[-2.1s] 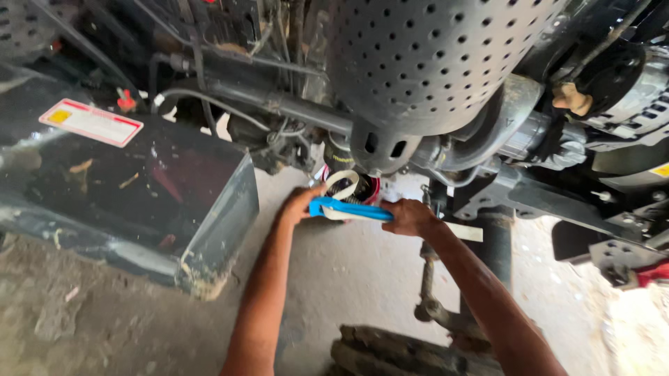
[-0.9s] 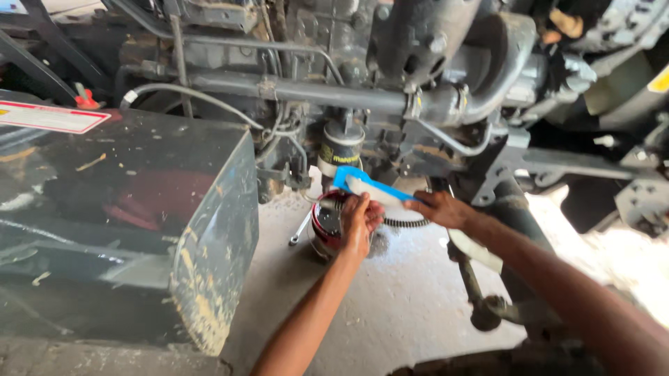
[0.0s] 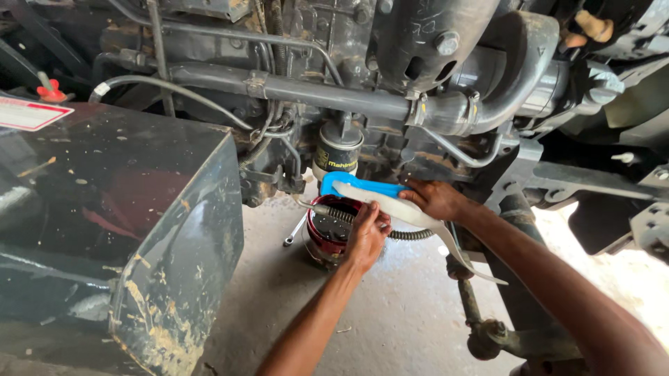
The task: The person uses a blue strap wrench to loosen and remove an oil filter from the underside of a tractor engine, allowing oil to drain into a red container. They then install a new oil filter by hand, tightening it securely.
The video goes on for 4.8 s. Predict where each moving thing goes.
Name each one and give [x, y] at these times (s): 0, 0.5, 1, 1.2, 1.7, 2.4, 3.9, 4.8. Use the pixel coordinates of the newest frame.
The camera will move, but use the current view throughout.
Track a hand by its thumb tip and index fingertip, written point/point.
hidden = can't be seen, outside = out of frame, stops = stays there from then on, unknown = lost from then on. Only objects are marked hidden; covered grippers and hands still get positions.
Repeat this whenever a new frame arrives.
blue strap wrench with white strap: [366, 189] [370, 189] [364, 210] [353, 217] [344, 205] [374, 196] [373, 190] [352, 206]
left hand: [372, 207]/[376, 208] [370, 205]/[374, 207] [301, 209]/[298, 197] [293, 208]/[282, 172] [302, 174]/[311, 174] [311, 200]/[278, 177] [322, 191]/[277, 165] [308, 184]/[284, 164]
right hand: [402, 196]/[406, 187] [410, 209]/[407, 185] [410, 236]/[411, 222] [391, 247]/[396, 235] [380, 251]/[382, 226] [413, 210]/[408, 196] [414, 204]/[408, 190] [366, 244]/[382, 241]

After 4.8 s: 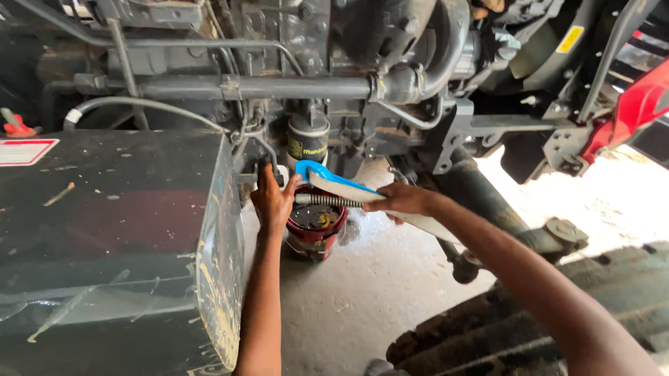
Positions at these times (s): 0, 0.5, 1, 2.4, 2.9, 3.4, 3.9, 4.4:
blue strap wrench with white strap: [343, 185] [332, 192] [333, 193] [355, 165] [353, 171] [353, 185] [350, 179] [342, 158]
left hand: [298, 176]/[271, 164] [295, 174]/[272, 165] [296, 181]/[277, 171] [317, 179]/[263, 162] [311, 177]/[268, 161] [306, 177]/[268, 162] [305, 175]/[272, 162] [300, 163]/[269, 172]
right hand: [366, 211]/[374, 208] [353, 221]/[357, 218] [350, 232]/[352, 229] [379, 170]/[378, 159] [382, 181]/[383, 174] [377, 192]/[383, 185] [377, 207]/[385, 202] [385, 186]/[387, 186]

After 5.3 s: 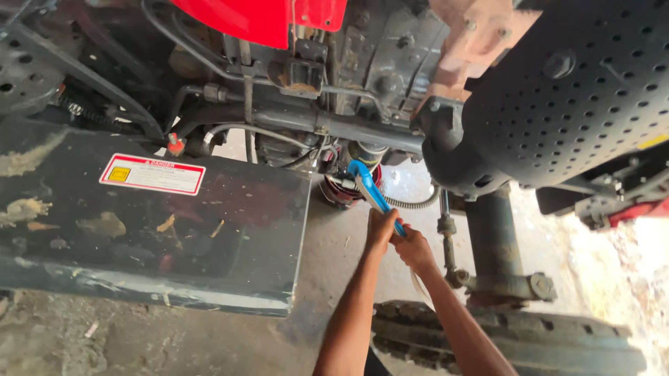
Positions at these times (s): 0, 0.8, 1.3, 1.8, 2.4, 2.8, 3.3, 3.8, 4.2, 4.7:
blue strap wrench with white strap: [373, 192] [356, 188] [363, 191] [373, 185] [352, 179] [370, 185] [377, 185] [397, 168] [393, 173] [404, 166]
black Mahindra oil filter: [369, 153] [375, 151] [368, 156] [352, 148] [359, 136] [350, 149] [352, 130] [361, 118] [366, 110] [362, 120]
left hand: [395, 210]/[393, 212] [329, 222]/[329, 218] [362, 209]/[347, 198] [393, 183]/[380, 180] [363, 182]/[360, 187] [390, 181]/[383, 181] [351, 165]/[373, 172] [378, 170]/[391, 159] [374, 167]/[388, 162] [386, 171]/[399, 161]
right hand: [388, 234]/[389, 238] [346, 220]/[351, 229] [367, 227]/[372, 231] [406, 221]/[407, 216] [347, 219]/[355, 224] [405, 225]/[399, 211] [392, 216]/[404, 221] [437, 189]/[439, 176] [429, 206]/[434, 192] [440, 180]/[441, 166]

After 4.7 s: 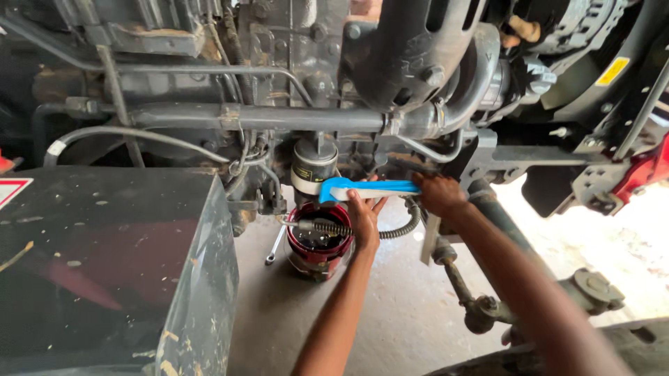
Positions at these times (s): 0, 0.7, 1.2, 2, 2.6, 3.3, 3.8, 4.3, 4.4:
blue strap wrench with white strap: [371, 188] [364, 189] [348, 206] [363, 192] [370, 210] [358, 210] [356, 205] [357, 199] [357, 199]
left hand: [350, 195]/[364, 183] [338, 191]/[356, 180] [319, 204]/[343, 196] [338, 193]/[358, 185] [344, 209]/[359, 207] [336, 212]/[346, 198] [339, 206]/[349, 202] [332, 201]/[347, 192] [335, 200]/[349, 191]
right hand: [421, 194]/[416, 177] [416, 190]/[410, 177] [406, 235]/[411, 225] [417, 196]/[415, 186] [419, 208]/[420, 204] [408, 204]/[403, 191] [407, 223]/[411, 217] [411, 212]/[414, 196] [410, 211]/[412, 191]

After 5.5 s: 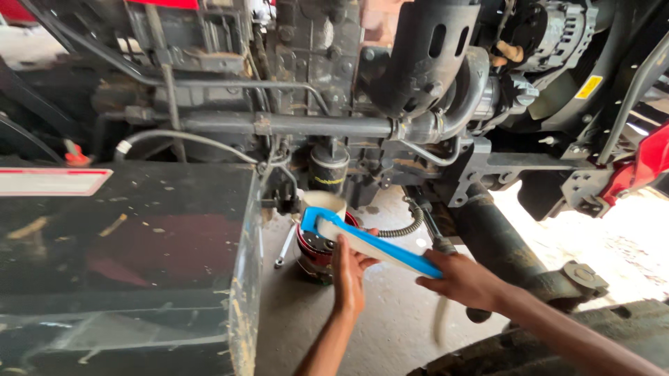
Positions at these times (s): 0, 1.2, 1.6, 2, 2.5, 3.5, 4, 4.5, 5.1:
blue strap wrench with white strap: [371, 243] [125, 216] stops
black Mahindra oil filter: [328, 171] [328, 171] [328, 171] [328, 171] [328, 171] [331, 162] [345, 156] stops
red bucket: [322, 251] [305, 242] [321, 242] [320, 244] [326, 255] [326, 260] [333, 245] stops
left hand: [339, 239]/[360, 228] [306, 273]/[305, 271] [325, 260]/[316, 270] [323, 250]/[320, 258] [326, 266]/[318, 271] [316, 271]/[309, 273] [317, 201]/[309, 190] [316, 187]/[307, 170] [312, 177]/[308, 169]
right hand: [422, 281]/[425, 266] [307, 179]/[307, 187] [338, 229]/[342, 213] [337, 235]/[341, 227] [333, 234]/[339, 227] [344, 183]/[319, 183] [347, 186]/[330, 177] [350, 181]/[324, 178] [353, 182]/[327, 175]

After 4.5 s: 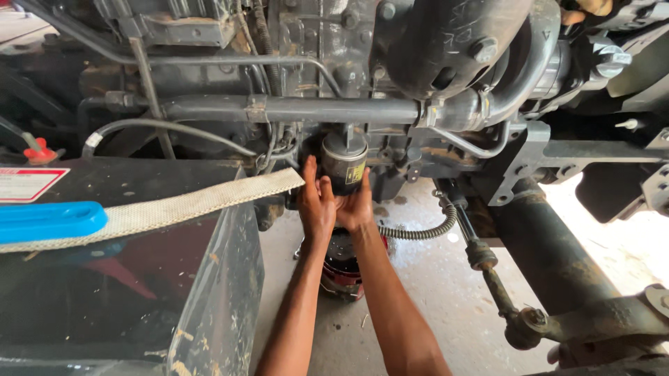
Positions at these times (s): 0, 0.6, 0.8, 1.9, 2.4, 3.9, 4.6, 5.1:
left hand: [322, 177]/[310, 154] [315, 164]/[312, 153] [316, 165]/[312, 154] [359, 179]/[311, 154] [354, 177]/[305, 150] [345, 172]/[311, 148] [361, 174]/[318, 142] [328, 169]/[317, 155]

